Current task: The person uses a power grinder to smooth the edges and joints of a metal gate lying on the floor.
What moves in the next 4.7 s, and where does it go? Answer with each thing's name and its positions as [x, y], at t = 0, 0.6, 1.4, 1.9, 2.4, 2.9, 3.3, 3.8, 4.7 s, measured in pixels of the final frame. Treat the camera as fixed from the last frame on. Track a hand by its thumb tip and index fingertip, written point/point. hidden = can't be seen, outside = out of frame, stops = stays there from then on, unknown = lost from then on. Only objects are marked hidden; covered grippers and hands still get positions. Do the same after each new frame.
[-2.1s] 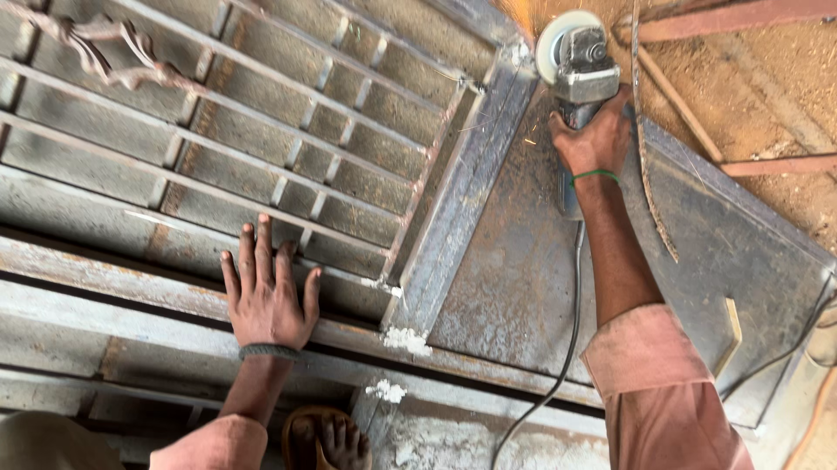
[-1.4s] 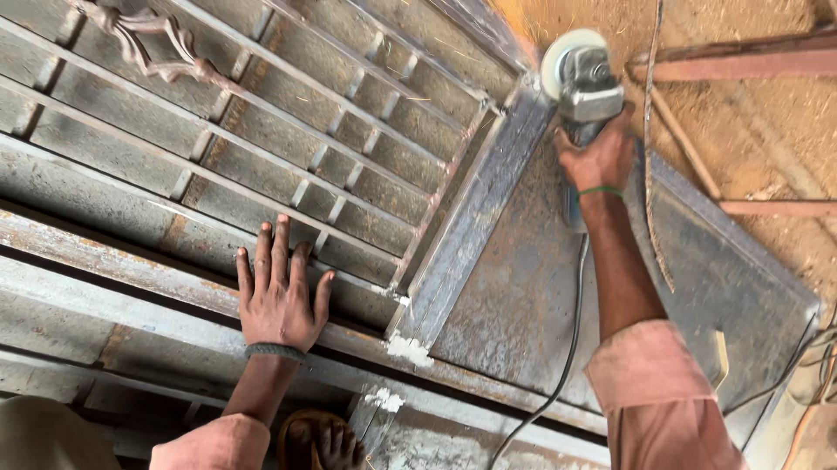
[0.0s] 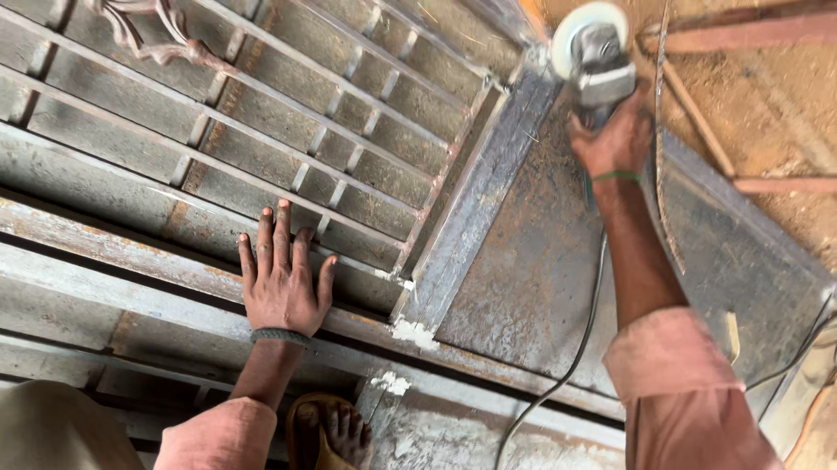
corded angle grinder: [602, 103] [592, 102] [601, 101] [601, 107] [604, 101] [617, 98] [611, 94] [572, 126] [543, 115]
left hand: [332, 255]/[302, 226] [336, 256]/[310, 229] [334, 251]/[307, 224] [336, 251]/[310, 224] [342, 247]/[317, 216] [345, 243]/[318, 218] [344, 244]/[317, 219] [354, 250]/[330, 224] [515, 157]/[480, 153]
right hand: [570, 121]/[643, 76] [563, 120]/[629, 79] [572, 125]/[654, 81] [578, 132]/[649, 83] [587, 128]/[656, 70] [589, 126]/[670, 82] [580, 116]/[657, 87] [554, 156]/[602, 75] [517, 140]/[578, 73]

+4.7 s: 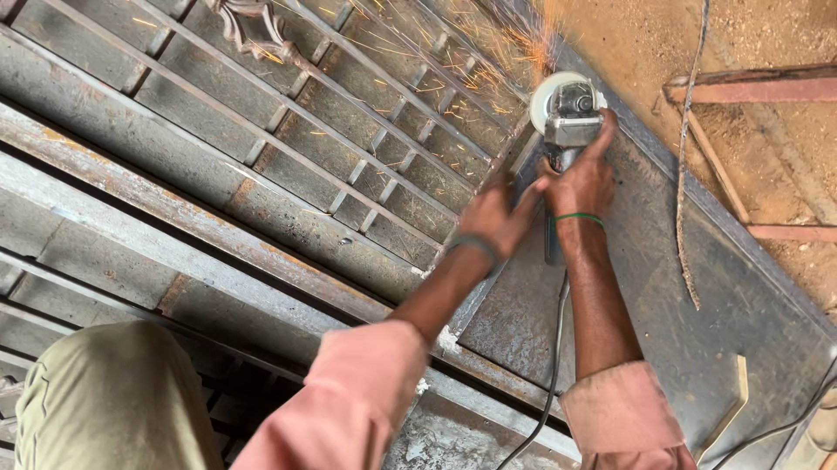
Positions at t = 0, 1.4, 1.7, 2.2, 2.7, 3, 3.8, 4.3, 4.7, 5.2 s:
corded angle grinder: [570, 148] [573, 142] [572, 145] [570, 142] [555, 117] [550, 115] [553, 137] [549, 138] [554, 126] [545, 140]
left hand: [543, 183]/[506, 174] [594, 138]/[573, 165] [592, 130]/[576, 159] [588, 133]/[576, 157] [569, 101]/[572, 139] [562, 96]/[578, 144] [576, 125]/[557, 153] [570, 132]/[550, 151] [568, 113]/[566, 138] [566, 138]/[544, 144]
right hand: [542, 167]/[610, 114] [577, 140]/[603, 102] [577, 143]/[603, 102] [581, 132]/[601, 98] [554, 131]/[566, 73] [557, 120]/[570, 72] [555, 135]/[578, 88] [563, 130]/[581, 93] [551, 134]/[575, 85] [547, 146]/[581, 97]

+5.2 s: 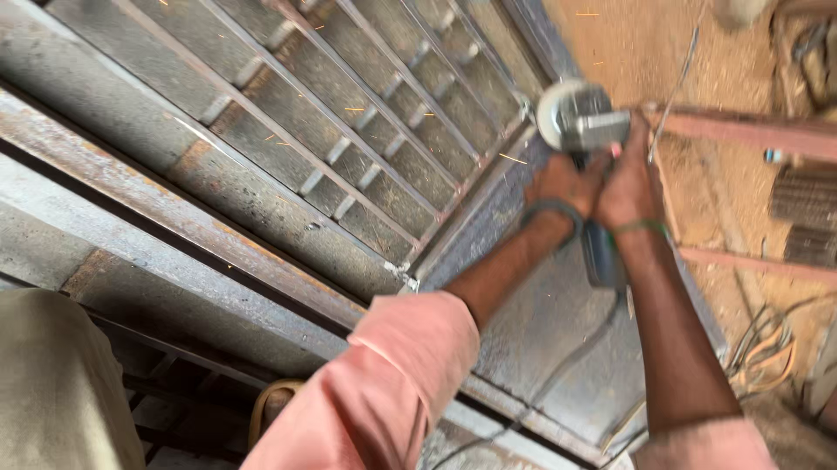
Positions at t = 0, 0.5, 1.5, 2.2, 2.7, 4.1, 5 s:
corded angle grinder: [591, 149] [569, 126] [536, 179] [472, 312] [416, 334] outside hidden
left hand: [617, 146]/[579, 156] [597, 115]/[556, 142] [561, 292]/[508, 207] [461, 395]/[441, 356] [365, 436]/[346, 343] outside outside
right hand: [599, 153]/[632, 107] [584, 127]/[609, 84] [504, 180]/[557, 123] [510, 314]/[461, 284] [426, 328]/[386, 312] outside unknown

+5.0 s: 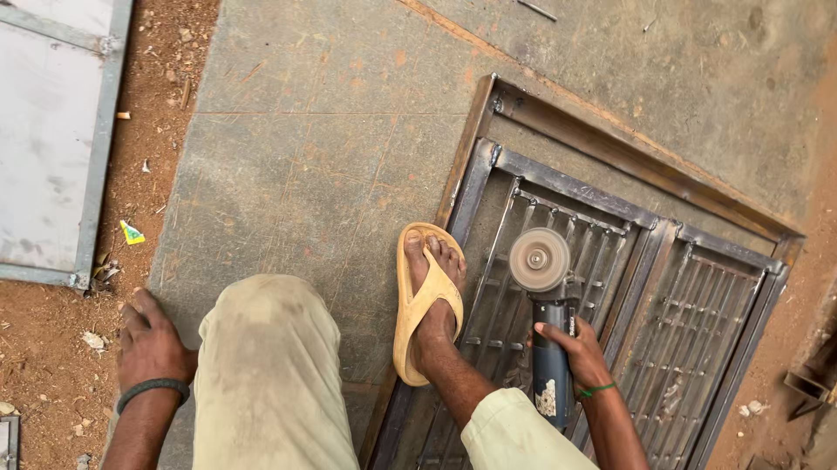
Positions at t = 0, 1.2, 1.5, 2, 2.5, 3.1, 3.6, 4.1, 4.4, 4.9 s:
corded angle grinder: [549, 320] [590, 265] [592, 257] [584, 251] [583, 254] [586, 259] [596, 253] [594, 251] [578, 255] [583, 263]
left hand: [217, 335]/[133, 286] [571, 366]/[562, 326] [582, 366]/[563, 305] [597, 324]/[583, 318] [609, 265]/[590, 265] [611, 271]/[595, 273] [614, 256]/[604, 274] [615, 242]/[610, 260] [602, 268]/[590, 261] [605, 280]/[588, 286]
right hand: [540, 328]/[545, 322] [589, 259]/[567, 265] [587, 251]/[585, 253] [573, 258]/[580, 243] [583, 276]/[586, 252] [587, 281]/[590, 255] [599, 273]/[603, 250] [601, 268]/[601, 245] [575, 273]/[575, 246] [576, 285]/[588, 254]

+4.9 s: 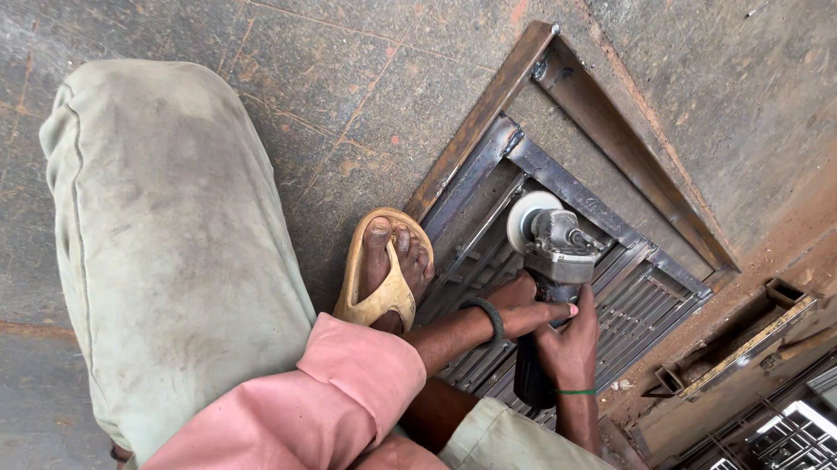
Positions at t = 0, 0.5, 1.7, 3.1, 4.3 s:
left hand: [572, 314]/[546, 298] [570, 307]/[562, 308] [570, 302]/[569, 305] [568, 291]/[565, 298] [571, 297]/[557, 309]

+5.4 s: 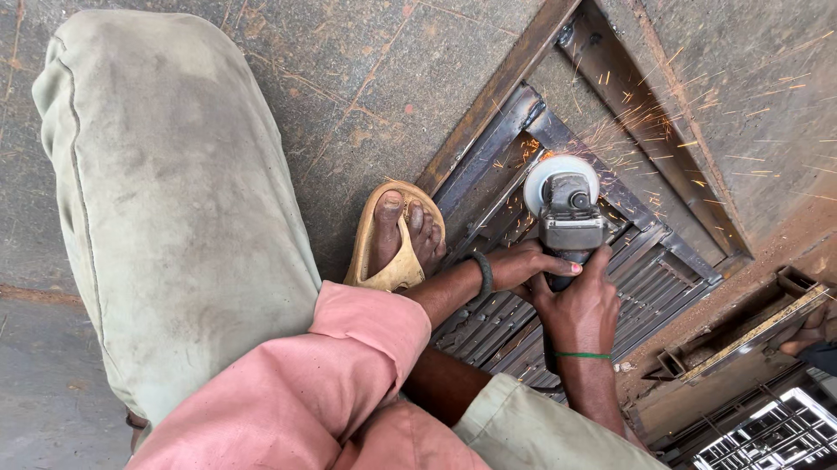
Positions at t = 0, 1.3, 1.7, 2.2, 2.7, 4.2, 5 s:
corded angle grinder: [568, 249] [547, 226] [548, 222] [540, 221] [534, 213] [548, 169] [547, 160]
left hand: [572, 267]/[577, 264] [567, 258]/[530, 227] [569, 256]/[533, 207] [566, 254]/[532, 224] [544, 249]/[541, 217] [562, 189]/[558, 162] [567, 175]/[549, 157]
right hand: [537, 269]/[593, 251] [532, 251]/[557, 208] [526, 249]/[556, 199] [529, 244]/[550, 208] [509, 246]/[559, 217] [518, 184]/[553, 169] [524, 177]/[561, 145]

